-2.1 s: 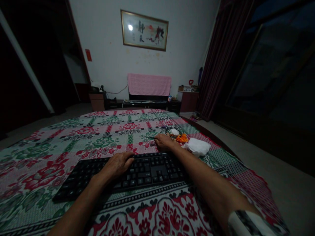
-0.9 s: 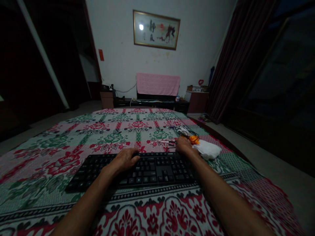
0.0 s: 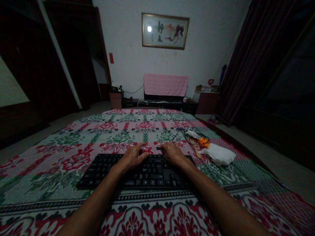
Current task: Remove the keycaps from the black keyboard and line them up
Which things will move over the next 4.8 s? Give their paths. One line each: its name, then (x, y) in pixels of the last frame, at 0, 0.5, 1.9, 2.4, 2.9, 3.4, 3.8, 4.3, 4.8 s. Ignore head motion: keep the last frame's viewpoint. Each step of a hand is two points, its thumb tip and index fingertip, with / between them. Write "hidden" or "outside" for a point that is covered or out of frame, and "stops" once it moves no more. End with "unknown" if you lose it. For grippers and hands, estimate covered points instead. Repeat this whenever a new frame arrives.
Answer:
black-handled wire keycap puller: (159, 148) (160, 149) (162, 142) (163, 142) (164, 143) (163, 145) (163, 144) (168, 143) (143, 134)
black keyboard: (141, 172) (141, 172) (141, 172) (141, 172) (141, 172) (141, 172) (144, 173) (153, 172) (153, 170)
left hand: (148, 153)/(146, 143) (149, 152)/(150, 150) (147, 152)/(149, 152) (144, 151)/(146, 148) (142, 155)/(139, 162) (114, 146)/(112, 149) (106, 153)/(107, 151) (113, 152)/(116, 151) (112, 152)/(115, 149)
right hand: (167, 150)/(162, 149) (165, 150)/(160, 149) (154, 147)/(153, 144) (157, 145)/(156, 144) (159, 146)/(158, 147) (158, 147)/(157, 147) (157, 148)/(157, 147) (163, 146)/(163, 147) (135, 138)/(136, 138)

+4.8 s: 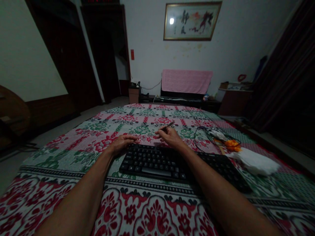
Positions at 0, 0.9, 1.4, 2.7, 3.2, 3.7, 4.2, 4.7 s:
black-handled wire keycap puller: (165, 128) (146, 132) (145, 133) (141, 136) (144, 144) (140, 138) (144, 138) (165, 142)
left hand: (135, 142)/(137, 139) (136, 142)/(139, 138) (136, 143)/(139, 139) (134, 133)/(135, 129) (138, 129)/(140, 125) (136, 137)/(137, 134) (136, 139)/(138, 135) (141, 146)/(144, 144)
right hand: (158, 131)/(158, 131) (140, 137)/(139, 136) (139, 138)/(138, 136) (143, 131)/(139, 137) (142, 138)/(139, 142) (144, 134)/(143, 130) (144, 132)/(146, 130) (164, 139)/(165, 138)

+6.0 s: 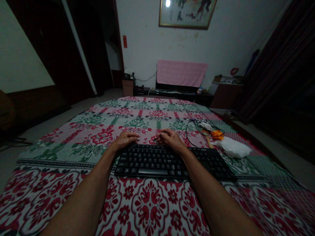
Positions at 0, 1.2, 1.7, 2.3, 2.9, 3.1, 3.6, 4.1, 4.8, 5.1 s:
black-handled wire keycap puller: (158, 138) (156, 133) (137, 132) (134, 135) (131, 136) (130, 135) (128, 135) (127, 135) (130, 133) (127, 134)
left hand: (138, 140)/(140, 137) (132, 132)/(133, 129) (130, 130)/(130, 126) (131, 132)/(132, 129) (129, 139)/(131, 137) (127, 140)/(129, 138) (125, 143)/(128, 142) stops
right hand: (160, 133)/(160, 132) (152, 135)/(152, 133) (131, 136)/(130, 134) (130, 138)/(128, 137) (128, 140)/(126, 138) (127, 140)/(125, 137) (126, 139)/(124, 137) (126, 138)/(124, 136) (127, 136)/(126, 136) (126, 139)/(125, 139)

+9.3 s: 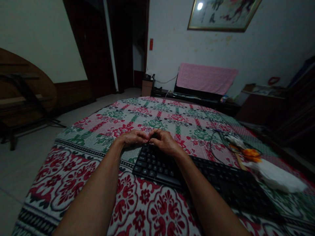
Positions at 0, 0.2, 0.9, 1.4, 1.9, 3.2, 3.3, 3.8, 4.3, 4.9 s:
black-handled wire keycap puller: (154, 135) (154, 135) (154, 136) (155, 135) (152, 136) (149, 136) (148, 135) (146, 132) (147, 132) (149, 132)

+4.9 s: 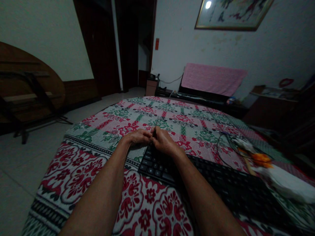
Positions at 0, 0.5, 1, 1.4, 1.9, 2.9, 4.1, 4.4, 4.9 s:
right hand: (153, 139)/(150, 134) (153, 139)/(151, 134) (154, 136)/(155, 131) (154, 139)/(151, 134) (154, 140)/(150, 137) (153, 141)/(150, 138) (153, 134)/(152, 133) (157, 148)/(156, 137) (163, 178)/(161, 144)

